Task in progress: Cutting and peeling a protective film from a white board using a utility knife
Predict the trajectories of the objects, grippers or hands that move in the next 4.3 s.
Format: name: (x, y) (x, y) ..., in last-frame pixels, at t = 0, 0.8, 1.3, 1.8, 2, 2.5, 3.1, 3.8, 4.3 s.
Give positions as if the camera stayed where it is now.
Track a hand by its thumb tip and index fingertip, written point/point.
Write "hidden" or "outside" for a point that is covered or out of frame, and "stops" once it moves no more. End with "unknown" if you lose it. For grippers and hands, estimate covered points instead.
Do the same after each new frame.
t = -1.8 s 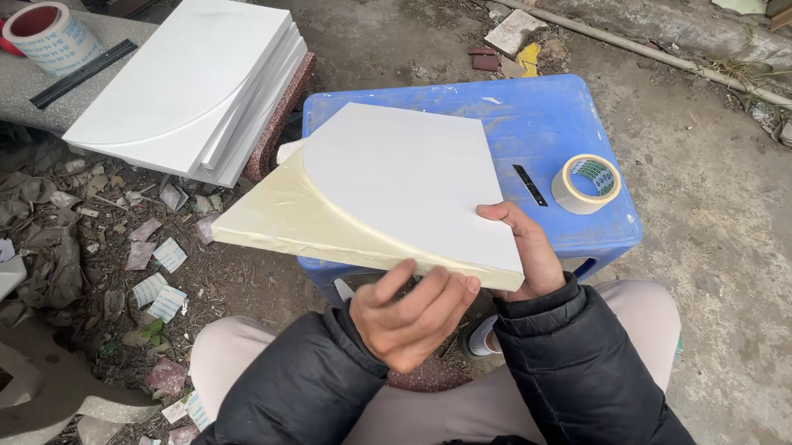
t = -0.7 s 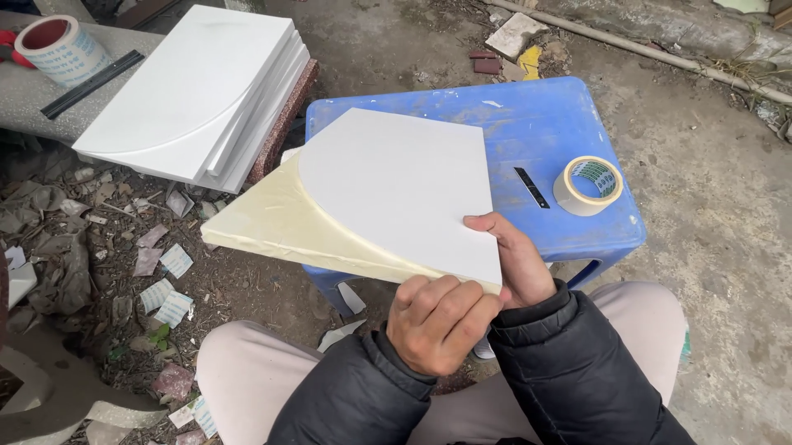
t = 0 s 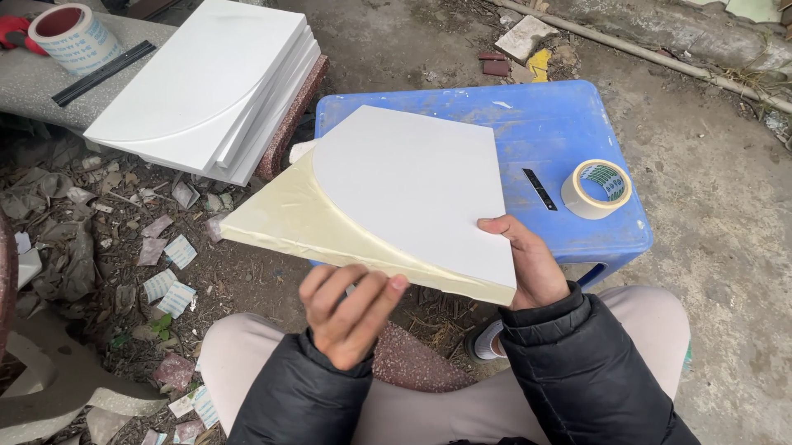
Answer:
white board with masking-taped corner and edges: (401, 198) (415, 211) (426, 218) (458, 174) (461, 175) (414, 173) (398, 178) (394, 182) (390, 183)
left hand: (398, 279)/(401, 281) (375, 306)/(361, 287) (349, 291)/(373, 270) (401, 216)/(420, 210) (414, 220)/(436, 191) (500, 243)/(499, 232) (475, 275)/(487, 241) (495, 278)/(525, 259) (472, 254)/(471, 250)
right hand: (484, 223)/(454, 216) (494, 242)/(474, 256) (512, 256)/(488, 250) (566, 174)/(558, 185) (569, 176)/(556, 192) (512, 178)/(491, 190) (492, 191)/(460, 183) (493, 198)/(459, 196) (486, 203)/(459, 197)

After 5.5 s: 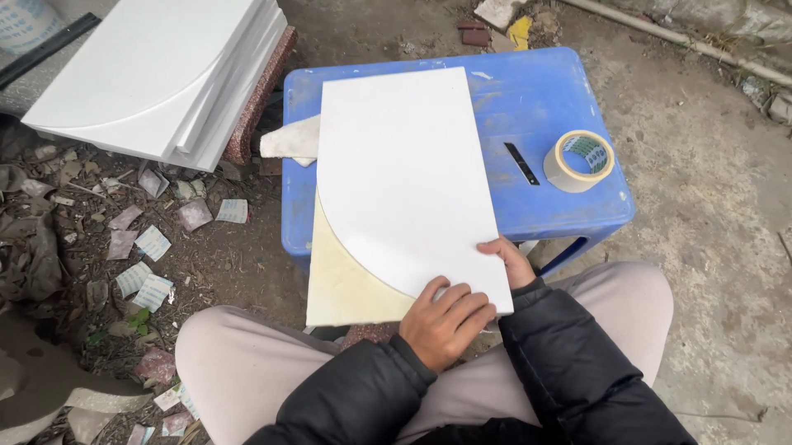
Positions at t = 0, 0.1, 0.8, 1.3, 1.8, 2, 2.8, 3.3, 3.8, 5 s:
white board with masking-taped corner and edges: (402, 195) (402, 192) (396, 155) (393, 157) stops
black utility knife blade: (521, 163) (521, 163) (521, 163) (522, 160) (534, 167) (522, 213) (518, 233) (504, 235) stops
left hand: (489, 303)/(487, 308) (492, 307)/(489, 307) (485, 262)/(486, 259) (484, 264)/(482, 265) (485, 256)/(478, 260) (487, 253)/(482, 258) (497, 250)/(494, 251) (475, 260)/(465, 245) stops
right hand: (479, 244)/(465, 226) (466, 236)/(458, 231) (560, 188)/(567, 187) (534, 184)/(538, 178) (550, 194)/(554, 195) (528, 249)/(532, 244) (522, 263)/(528, 257) (509, 262)/(513, 257) stops

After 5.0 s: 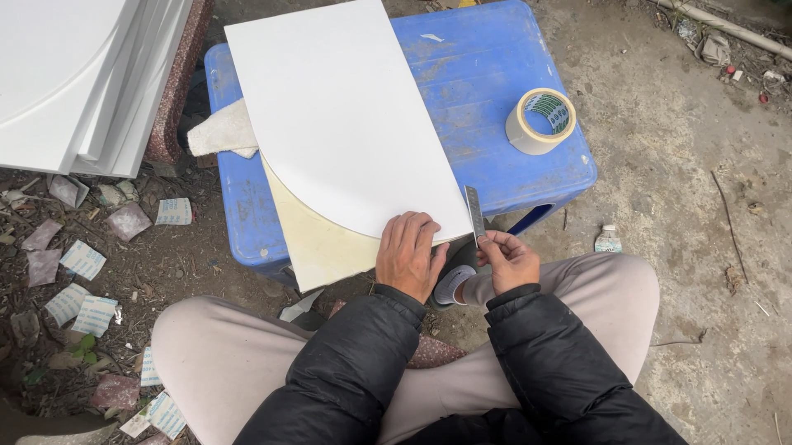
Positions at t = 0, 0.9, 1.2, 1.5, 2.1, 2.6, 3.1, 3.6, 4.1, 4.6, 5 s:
black utility knife blade: (476, 216) (474, 222) (471, 220) (470, 221) (470, 221) (468, 225) (467, 225) (464, 221) (462, 225) stops

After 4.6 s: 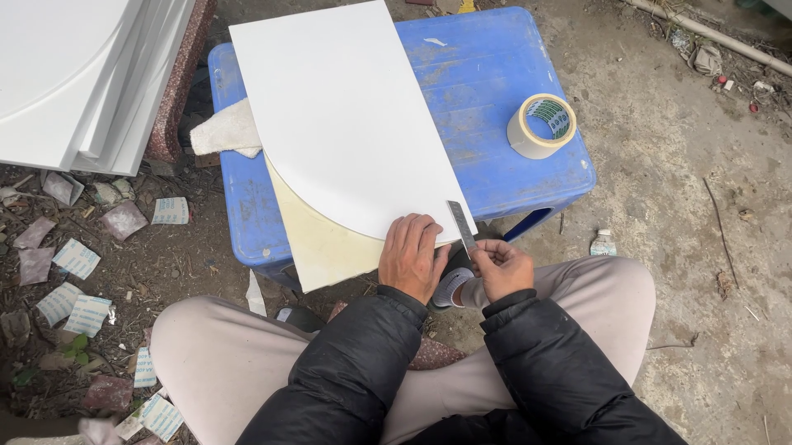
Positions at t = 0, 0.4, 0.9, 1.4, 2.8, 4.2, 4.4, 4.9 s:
white board with masking-taped corner and edges: (346, 141) (347, 141) (347, 140) (346, 143) (350, 142) (345, 118) (333, 96) (315, 79)
black utility knife blade: (463, 229) (461, 229) (457, 228) (453, 224) (490, 212) (492, 160) stops
left hand: (447, 242)/(440, 230) (448, 243)/(437, 228) (448, 243)/(435, 227) (447, 243)/(434, 226) (451, 243)/(456, 237) (405, 190)/(417, 191) (379, 146)/(415, 166) (368, 117)/(412, 147)
right hand: (473, 250)/(475, 247) (471, 251)/(474, 248) (467, 250)/(469, 247) (464, 247)/(466, 243) (492, 236)/(494, 233) (480, 161)/(471, 161) (527, 111)/(481, 128) (473, 118)/(476, 96)

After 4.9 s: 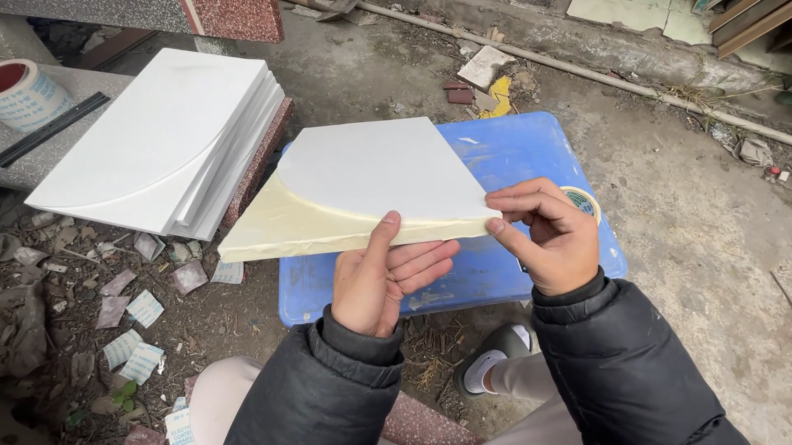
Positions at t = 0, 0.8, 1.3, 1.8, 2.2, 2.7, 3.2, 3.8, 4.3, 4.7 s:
white board with masking-taped corner and edges: (361, 185) (366, 212) (367, 225) (372, 219) (409, 219) (380, 204) (356, 180) (352, 193) (342, 255) (344, 264)
left hand: (399, 216)/(436, 240) (407, 282)/(422, 286) (373, 305)/(389, 301) (296, 329)/(309, 294) (325, 325)/(349, 302) (323, 368)/(256, 337) (298, 324)/(275, 306) (210, 306)/(211, 293) (75, 277)/(136, 286) (122, 294)/(96, 263)
right hand: (489, 219)/(491, 201) (484, 277)/(478, 214) (429, 255)/(414, 255) (361, 282)/(371, 244) (368, 275)/(391, 258) (363, 241)/(383, 227) (393, 168)/(407, 109) (519, 44)/(492, 45) (507, 264)/(531, 236) (510, 291)/(548, 255)

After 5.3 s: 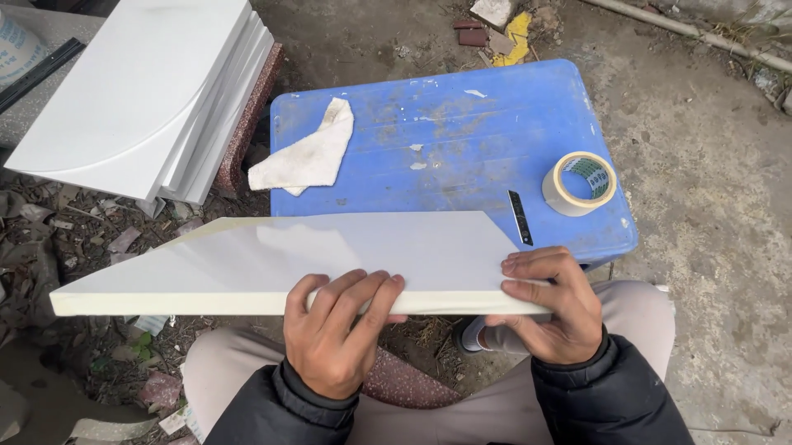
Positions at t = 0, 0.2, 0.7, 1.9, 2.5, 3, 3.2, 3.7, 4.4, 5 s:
white board with masking-taped corner and edges: (332, 262) (336, 276) (345, 299) (296, 313) (301, 334) (323, 314) (384, 279) (419, 263) (374, 338) (355, 364)
left hand: (400, 296)/(397, 281) (405, 334)/(399, 318) (386, 393)/(361, 372) (235, 331)/(210, 290) (203, 366)/(208, 338) (167, 348)/(165, 267) (229, 276)/(247, 220) (288, 242)/(304, 233) outside/(181, 444) outside
right hand: (489, 318)/(509, 284) (581, 282)/(572, 251) (493, 261)/(488, 272) (462, 292)/(421, 273) (452, 309)/(401, 272) (517, 347)/(574, 186) (562, 300)/(658, 170) (583, 263)/(643, 197) (628, 324)/(672, 299) (504, 438)/(661, 388)

